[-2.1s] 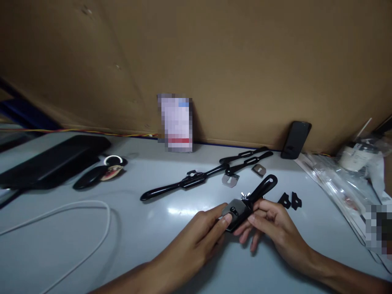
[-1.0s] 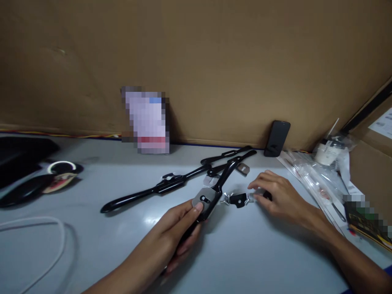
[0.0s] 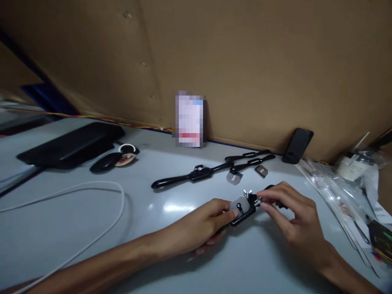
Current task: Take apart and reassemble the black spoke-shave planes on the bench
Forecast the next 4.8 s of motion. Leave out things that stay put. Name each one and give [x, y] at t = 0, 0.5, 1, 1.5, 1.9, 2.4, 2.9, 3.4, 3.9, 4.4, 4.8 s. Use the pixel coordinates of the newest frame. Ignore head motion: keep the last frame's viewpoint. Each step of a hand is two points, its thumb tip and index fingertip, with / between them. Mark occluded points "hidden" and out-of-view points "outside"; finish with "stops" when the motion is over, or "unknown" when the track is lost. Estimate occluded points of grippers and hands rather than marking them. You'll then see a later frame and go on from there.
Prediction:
black spokeshave body with blade: [241, 212] [239, 207] [236, 200] [236, 202] [239, 212] [240, 210] [241, 215] [240, 209] [242, 212] [243, 216] [241, 222]
black cap plate: [252, 198] [252, 198] [254, 198] [260, 203] [241, 206] [238, 203] [239, 208] [237, 204] [239, 206] [241, 210] [239, 215]
silver thumb screw: [258, 200] [273, 185] hidden hidden hidden hidden hidden hidden hidden [266, 193] [236, 210]
left hand: [250, 209]/[233, 225] [245, 205]/[227, 222] [242, 197]/[226, 217] [243, 194]/[229, 220] [249, 209]/[238, 225] [245, 205]/[232, 225] [247, 209]/[232, 231] [244, 206]/[226, 228] [247, 210]/[228, 228] [248, 211]/[228, 231] [250, 212]/[231, 232]
right hand: [263, 200]/[256, 200] [278, 186]/[269, 184] [261, 197]/[256, 191] [261, 198]/[267, 204] [242, 208]/[255, 220] [243, 219]/[240, 194] [242, 224]/[238, 197] [282, 179]/[280, 184] [272, 189]/[269, 192] [268, 189]/[265, 192] [243, 208]/[233, 211]

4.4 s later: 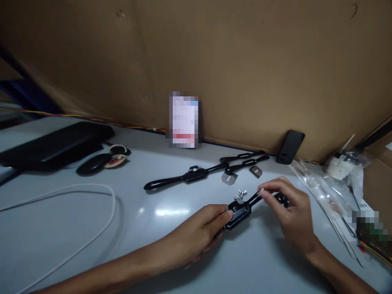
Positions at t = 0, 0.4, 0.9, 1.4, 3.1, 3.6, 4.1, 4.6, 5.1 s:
black spokeshave body with blade: [238, 215] [236, 220] [235, 223] [238, 226] [237, 232] [235, 233] stops
black cap plate: [236, 209] [234, 214] [233, 218] hidden [236, 226] [235, 227] [237, 228] [236, 229] [235, 226]
silver thumb screw: [260, 192] [232, 209] [231, 211] hidden [238, 220] [236, 219] [240, 222] [238, 223] [237, 223]
left hand: [243, 209]/[224, 230] [245, 210]/[227, 231] [244, 220]/[235, 229] [244, 229]/[244, 220] [242, 231]/[247, 223] [244, 232]/[240, 236] [241, 232]/[242, 224] [244, 234]/[245, 233] [243, 232]/[243, 228]
right hand: [262, 188]/[259, 191] [238, 206]/[228, 210] [240, 209]/[229, 215] [239, 210]/[242, 222] [237, 226]/[232, 216] [240, 217]/[242, 235] [243, 220]/[238, 220] [241, 220]/[238, 228] [238, 224]/[241, 238]

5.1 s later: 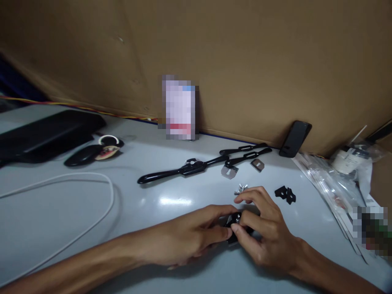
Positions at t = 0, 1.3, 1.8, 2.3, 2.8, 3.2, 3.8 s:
black cap plate: [235, 222] [236, 228] [237, 229] [237, 230] [239, 229] [236, 229] [234, 232]
left hand: [244, 230]/[244, 223] [245, 230]/[243, 232] [245, 234]/[246, 230] [244, 234]/[244, 233] stops
right hand: [239, 222]/[241, 236] [239, 218]/[231, 225] [237, 218]/[238, 224] [242, 226]/[232, 223] [251, 213]/[247, 227] [245, 239]/[235, 238] [241, 237]/[228, 225]

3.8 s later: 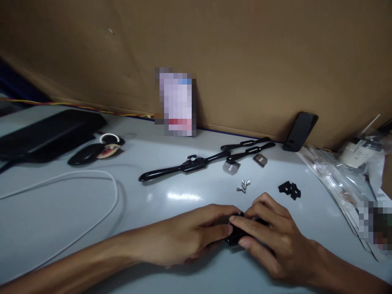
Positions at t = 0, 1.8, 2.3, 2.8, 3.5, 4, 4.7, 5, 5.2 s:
silver thumb screw: hidden [239, 221] [240, 224] [241, 226] [241, 227] [240, 227] [242, 229] stops
left hand: [247, 226]/[248, 230] [248, 229]/[241, 234] [246, 234]/[241, 237] [249, 231]/[242, 236] [244, 230]/[232, 247] [249, 229]/[237, 248] [243, 237]/[236, 248] [248, 236]/[247, 246] unknown
right hand: [243, 235]/[230, 222] [244, 214]/[238, 221] [238, 214]/[241, 230] [247, 224]/[240, 227] [242, 223]/[249, 243] [244, 232]/[239, 221] [241, 219]/[248, 242] [248, 220]/[241, 226] [247, 221]/[244, 232]

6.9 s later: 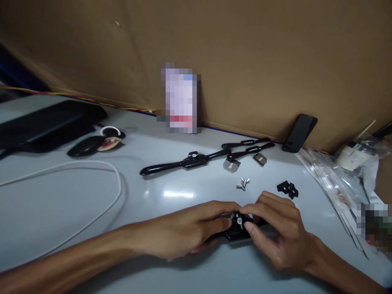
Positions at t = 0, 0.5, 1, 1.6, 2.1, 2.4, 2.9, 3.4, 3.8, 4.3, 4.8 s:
black spokeshave body with blade: [239, 229] [238, 229] [238, 233] [239, 234] [242, 234] [243, 234] [240, 231] [237, 229] [238, 236] stops
silver thumb screw: [239, 221] [241, 220] [242, 221] [243, 222] [252, 209] [253, 210] [241, 222] stops
right hand: [249, 221]/[237, 220] [244, 223]/[237, 216] [244, 214]/[249, 232] [242, 220]/[249, 218] [258, 209]/[247, 208] [260, 207]/[246, 206] [258, 220]/[236, 220] [254, 231]/[233, 217] [238, 232]/[236, 231] [234, 224]/[249, 234] [250, 230]/[247, 218]

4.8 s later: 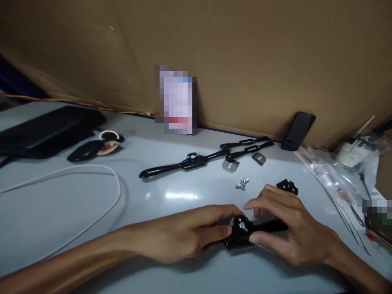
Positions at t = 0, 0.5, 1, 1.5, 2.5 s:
silver thumb screw: [237, 223] [238, 223] [238, 227] [240, 228] [242, 230]
right hand: [248, 229]/[245, 217] [237, 224]/[247, 238] [236, 227]/[244, 236] [242, 229]/[246, 237] [249, 224]/[248, 235]

